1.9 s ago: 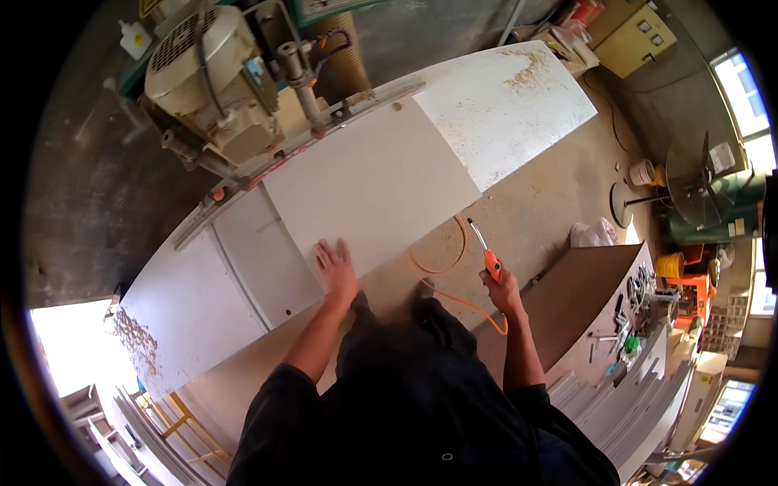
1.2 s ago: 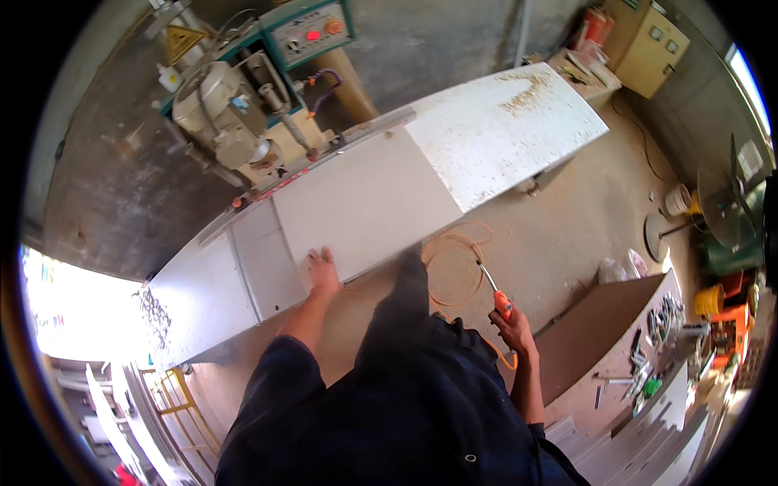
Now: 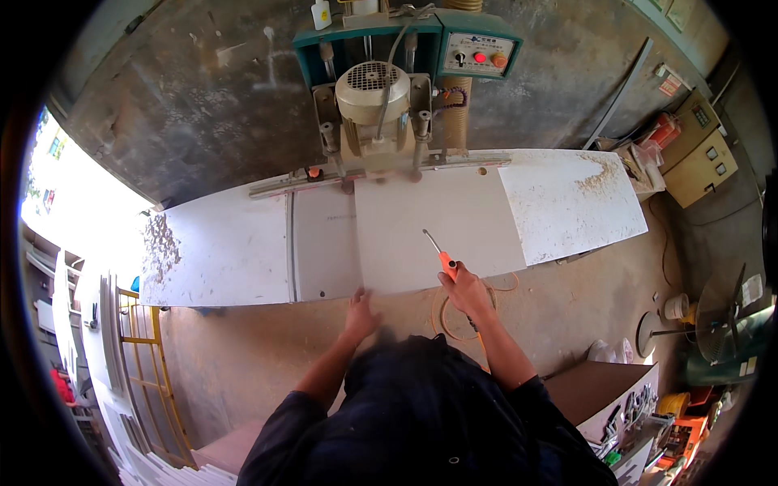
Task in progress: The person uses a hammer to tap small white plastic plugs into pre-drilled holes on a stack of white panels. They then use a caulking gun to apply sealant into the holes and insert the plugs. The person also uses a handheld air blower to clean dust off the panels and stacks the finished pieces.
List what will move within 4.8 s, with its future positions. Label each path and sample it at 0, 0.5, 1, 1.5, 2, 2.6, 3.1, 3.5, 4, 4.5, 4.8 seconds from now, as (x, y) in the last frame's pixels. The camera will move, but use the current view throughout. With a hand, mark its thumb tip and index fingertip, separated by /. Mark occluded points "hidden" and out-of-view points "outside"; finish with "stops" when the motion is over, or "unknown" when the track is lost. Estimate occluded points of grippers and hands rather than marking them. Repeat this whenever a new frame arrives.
orange air blow gun with hose: (447, 262) (450, 262) (525, 300) (423, 304) (493, 225) (414, 267) (530, 300) (553, 213) hidden hidden hidden
white panel with two hinge holes: (438, 227) (438, 231) (437, 231) (423, 254) (417, 252) (422, 252) (420, 252) (422, 256) (416, 253) (340, 279) (167, 349)
left hand: (380, 314)/(369, 291) (371, 296)/(373, 296) (373, 293)/(376, 297) (355, 321)/(363, 323) (355, 324)/(362, 322) (361, 327)/(363, 320) (355, 315)/(360, 314) (354, 311)/(359, 322) (364, 304)/(363, 319) (301, 371)/(303, 367) (268, 423)/(249, 413)
right hand: (446, 276)/(455, 270) (445, 273)/(457, 269) (511, 313)/(522, 307) (419, 315)/(426, 302) (484, 235)/(496, 231) (406, 288)/(412, 279) (526, 310)/(532, 309) (543, 223)/(545, 219) (496, 250)/(503, 240) (448, 241)/(451, 230) (306, 294)/(296, 280)

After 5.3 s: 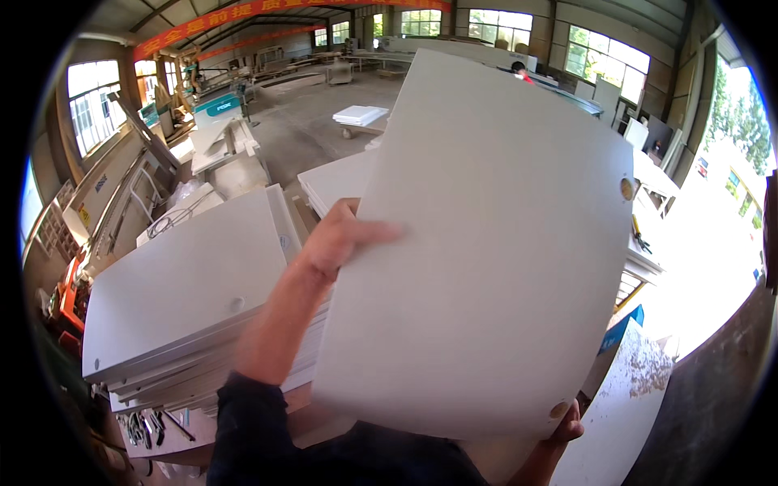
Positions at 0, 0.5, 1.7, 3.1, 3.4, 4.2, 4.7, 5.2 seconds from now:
white panel with two hinge holes: (486, 243) (351, 267) (471, 164) (463, 159) (464, 158) (469, 153) (463, 157) (459, 152)
left hand: (396, 230)/(402, 218) (302, 179)/(300, 185) (391, 148)/(405, 131) (383, 142)/(396, 126) (377, 144)/(391, 126) (437, 172)/(431, 171) (448, 177)/(441, 180) (470, 192)/(428, 162)
right hand: (569, 420)/(553, 383) (390, 391)/(376, 373) (497, 216)/(494, 213) (472, 188)/(485, 166) (476, 183)/(490, 160) (540, 147)/(544, 150) stops

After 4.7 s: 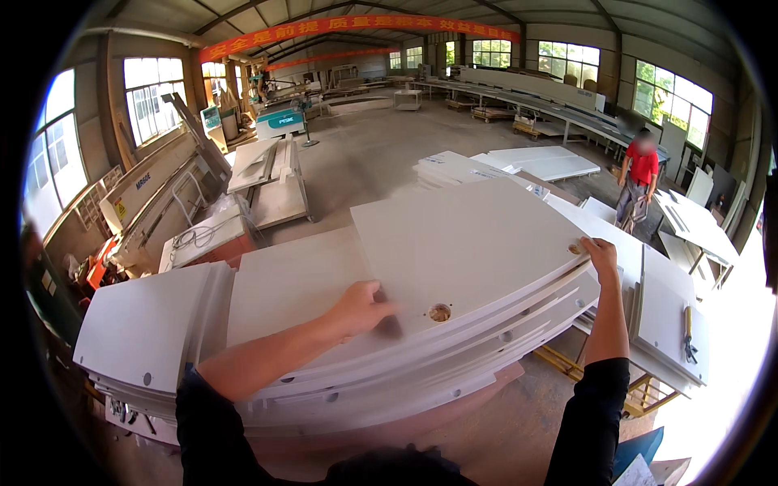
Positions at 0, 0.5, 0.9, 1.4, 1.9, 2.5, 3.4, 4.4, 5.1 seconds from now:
white panel with two hinge holes: (468, 249) (466, 239) (466, 241) (462, 246) (377, 268) (235, 326) (245, 317) (299, 283) (299, 283)
left hand: (398, 306)/(393, 304) (417, 338)/(379, 275) (414, 339)/(395, 281) (405, 312)/(388, 283) (259, 326)/(264, 310) (149, 384)/(155, 355) (165, 389)/(157, 358) (528, 441)/(529, 428) (577, 334)/(575, 341)
right hand: (585, 240)/(588, 244) (589, 236)/(588, 242) (591, 239)/(592, 241) (584, 240)/(587, 241) (534, 327)/(543, 293) (366, 408)/(398, 371) (362, 373)/(381, 343) (550, 456)/(556, 443) (620, 343)/(626, 329)

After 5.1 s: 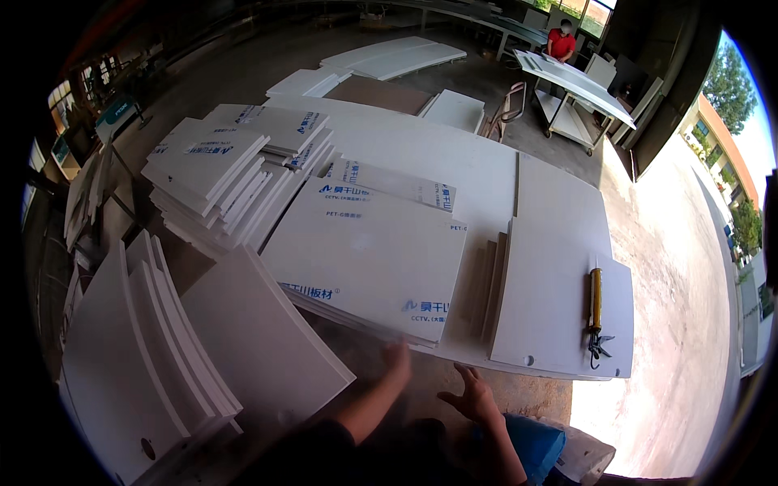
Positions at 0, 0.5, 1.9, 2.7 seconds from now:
white panel with blue-printed film: (365, 258) (355, 266) (482, 312) (504, 315)
left hand: (399, 337)/(398, 346) (403, 341)/(399, 346) (361, 279)/(374, 278) (392, 301)/(407, 292)
right hand: (441, 396)/(458, 365) (445, 258)/(457, 225) (585, 371)/(588, 366) (563, 411)/(564, 412)

